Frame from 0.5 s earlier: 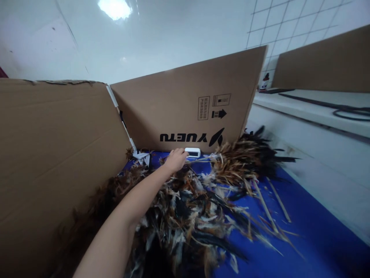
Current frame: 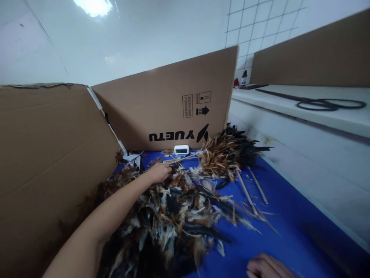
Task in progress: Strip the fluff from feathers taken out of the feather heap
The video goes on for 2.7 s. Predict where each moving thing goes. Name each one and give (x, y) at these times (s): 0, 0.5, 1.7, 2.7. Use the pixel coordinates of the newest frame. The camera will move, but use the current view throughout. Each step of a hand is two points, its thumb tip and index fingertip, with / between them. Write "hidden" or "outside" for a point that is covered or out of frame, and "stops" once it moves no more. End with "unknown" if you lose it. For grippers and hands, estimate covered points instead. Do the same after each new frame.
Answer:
thin wooden stick: (178, 161) (173, 162) hidden (276, 271)
left hand: (168, 175)/(169, 175) (153, 155)/(152, 157) (79, 161)/(90, 165) outside

